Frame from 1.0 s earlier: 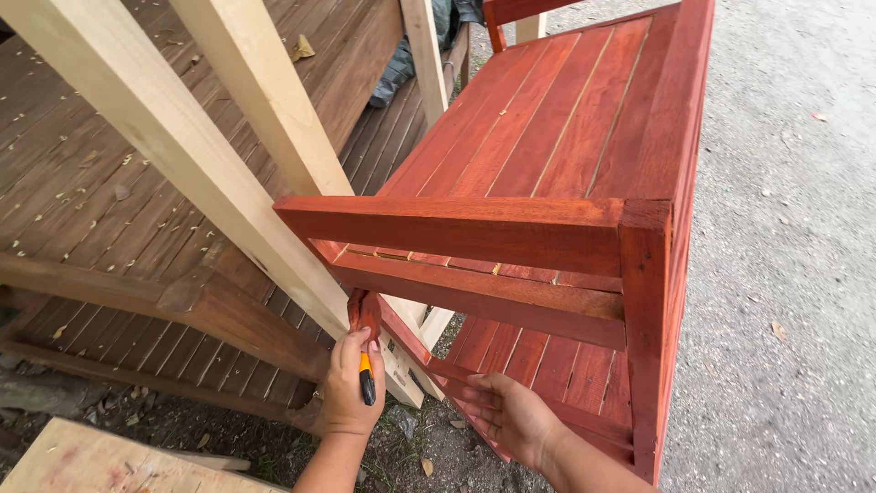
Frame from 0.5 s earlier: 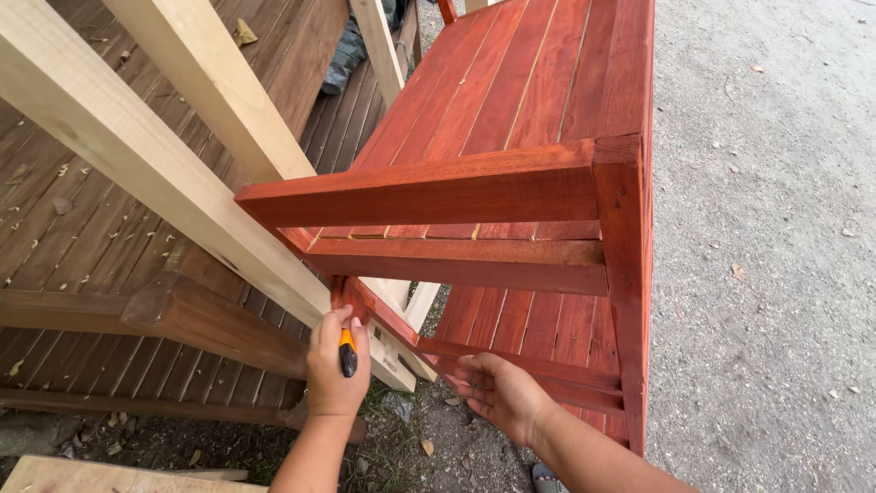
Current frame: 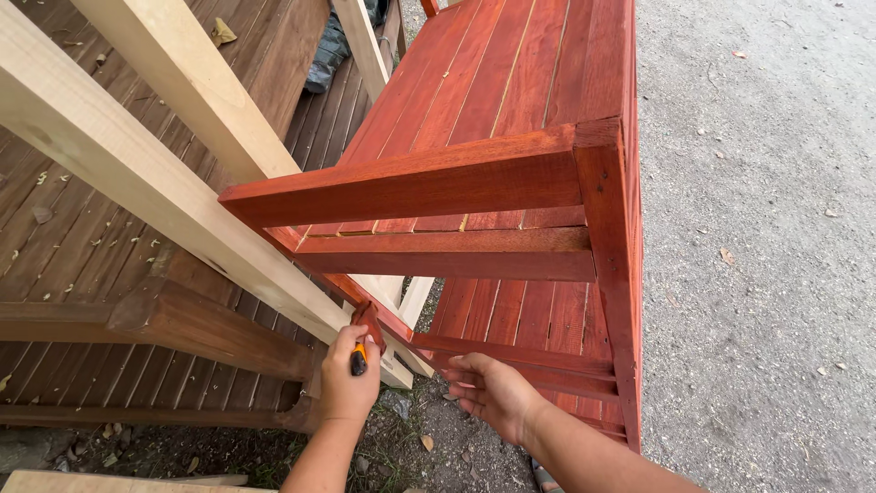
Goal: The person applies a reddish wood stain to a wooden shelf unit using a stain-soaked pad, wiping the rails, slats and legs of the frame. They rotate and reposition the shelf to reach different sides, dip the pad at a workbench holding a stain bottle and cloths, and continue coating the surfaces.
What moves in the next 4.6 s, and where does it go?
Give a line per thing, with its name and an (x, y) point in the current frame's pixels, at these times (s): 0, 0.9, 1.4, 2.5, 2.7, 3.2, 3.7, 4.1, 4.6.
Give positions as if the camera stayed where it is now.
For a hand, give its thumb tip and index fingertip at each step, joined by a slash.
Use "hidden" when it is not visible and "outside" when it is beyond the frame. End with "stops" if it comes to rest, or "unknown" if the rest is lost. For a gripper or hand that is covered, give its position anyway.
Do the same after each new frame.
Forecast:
paintbrush with orange and black handle: (363, 340) (343, 314) (407, 359) (406, 349) (381, 343) (432, 425) (457, 378) (441, 361) (439, 364)
left hand: (369, 335)/(362, 326) (351, 315)/(346, 304) (413, 364)/(411, 356) (414, 353)/(410, 343) (391, 348)/(388, 336) (452, 450)/(453, 432) (481, 408)/(475, 390) (470, 377)/(462, 368) (465, 393)/(464, 373)
right hand: (462, 356)/(449, 364) (487, 358)/(472, 362) (504, 363)/(487, 373) (518, 368)/(500, 375) (501, 370)/(488, 380) (509, 388)/(493, 396) (529, 364)/(514, 377) (531, 380)/(516, 396) (533, 386)/(520, 406)

